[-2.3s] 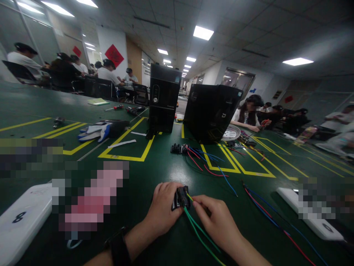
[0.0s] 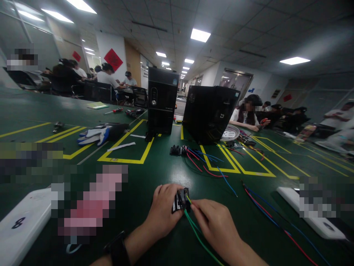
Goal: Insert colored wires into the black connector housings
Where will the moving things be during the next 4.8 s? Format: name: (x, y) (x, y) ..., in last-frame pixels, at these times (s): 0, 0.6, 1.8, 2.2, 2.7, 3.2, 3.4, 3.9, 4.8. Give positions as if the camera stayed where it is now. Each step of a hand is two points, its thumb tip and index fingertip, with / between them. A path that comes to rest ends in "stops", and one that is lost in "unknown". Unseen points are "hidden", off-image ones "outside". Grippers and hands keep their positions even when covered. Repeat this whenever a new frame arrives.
black connector housing with red and blue wires: (178, 151) (178, 151) (177, 149) (177, 149) (176, 149) (177, 148) (177, 147) (181, 149) (193, 152)
yellow wire: (189, 199) (190, 200) hidden hidden hidden hidden hidden hidden (198, 151)
right hand: (195, 208)/(189, 209) (195, 206)/(190, 213) (184, 146)/(185, 148) (181, 147)/(183, 146) (180, 147)/(182, 146) unknown

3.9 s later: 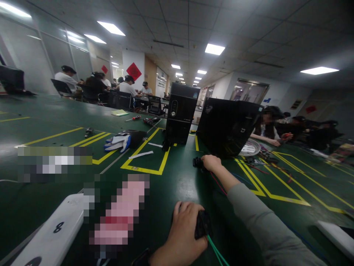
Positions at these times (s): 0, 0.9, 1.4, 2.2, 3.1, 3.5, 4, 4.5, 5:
black connector housing with red and blue wires: (199, 163) (214, 169) (217, 170) stops
green wire: (219, 253) (219, 253) outside (214, 242) (215, 238) (214, 241) (214, 237) (216, 238) (214, 240)
right hand: (202, 162)/(203, 160) (223, 174)/(219, 173) (217, 243)/(210, 235) (219, 245)/(220, 254) (221, 239)/(226, 255) (219, 242)/(223, 258) (221, 238)/(223, 255) (225, 239)/(223, 251) (224, 246)/(222, 254)

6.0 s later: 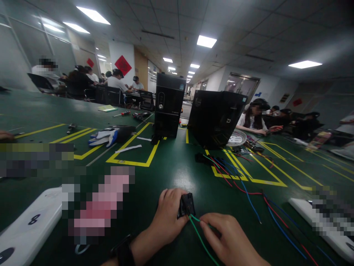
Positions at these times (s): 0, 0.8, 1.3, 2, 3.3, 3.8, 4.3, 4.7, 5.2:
green wire: (198, 220) (195, 220) (197, 217) (197, 217) (223, 195) (230, 151) (207, 155) stops
right hand: (202, 222)/(198, 232) (199, 222)/(196, 234) (202, 217)/(199, 229) (202, 219)/(200, 230) (228, 206)/(221, 199) (234, 157)/(229, 151) (205, 156)/(206, 155) (205, 158)/(205, 156) (202, 158)/(203, 156)

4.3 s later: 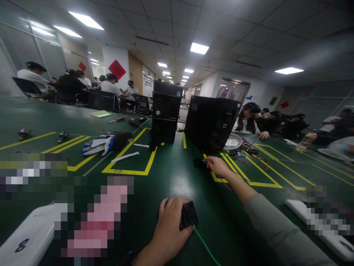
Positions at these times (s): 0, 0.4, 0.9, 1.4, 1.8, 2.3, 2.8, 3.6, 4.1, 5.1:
green wire: (206, 160) (206, 161) (204, 161) (209, 164) (215, 168) stops
green wire with yellow tip: (206, 247) (206, 247) (206, 247) (206, 247) (206, 247) (213, 251) (199, 222) (194, 228) (193, 228) (197, 223)
right hand: (204, 161)/(205, 161) (204, 164)/(204, 162) (201, 163)/(202, 161) (201, 163)/(201, 161) (200, 191)/(194, 189) (195, 231)/(189, 223) (203, 222)/(193, 221) (197, 229)/(195, 236) (199, 230)/(193, 235) (204, 226)/(196, 227)

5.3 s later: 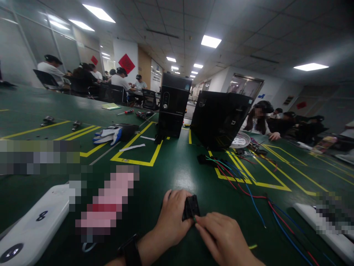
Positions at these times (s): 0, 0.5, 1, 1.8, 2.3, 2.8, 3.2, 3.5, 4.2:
right hand: (202, 225)/(194, 226) (204, 223)/(196, 220) (206, 220)/(198, 217) (203, 222)/(198, 222) (203, 223)/(197, 220) (207, 219)/(201, 218) (206, 220)/(198, 219) (199, 229)/(192, 231) (207, 220)/(200, 219)

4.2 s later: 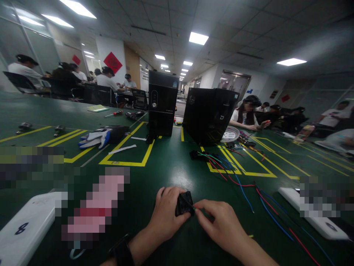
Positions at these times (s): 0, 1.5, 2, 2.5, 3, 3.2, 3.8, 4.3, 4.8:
green wire with yellow tip: (194, 208) (187, 213) (195, 209) (220, 188) (214, 157) (203, 151) hidden hidden hidden
right hand: (199, 211)/(193, 211) (192, 222)/(187, 221) (198, 212)/(194, 212) (219, 198)/(216, 191) (215, 159)/(213, 156) (205, 153)/(205, 150) (199, 155)/(201, 152) stops

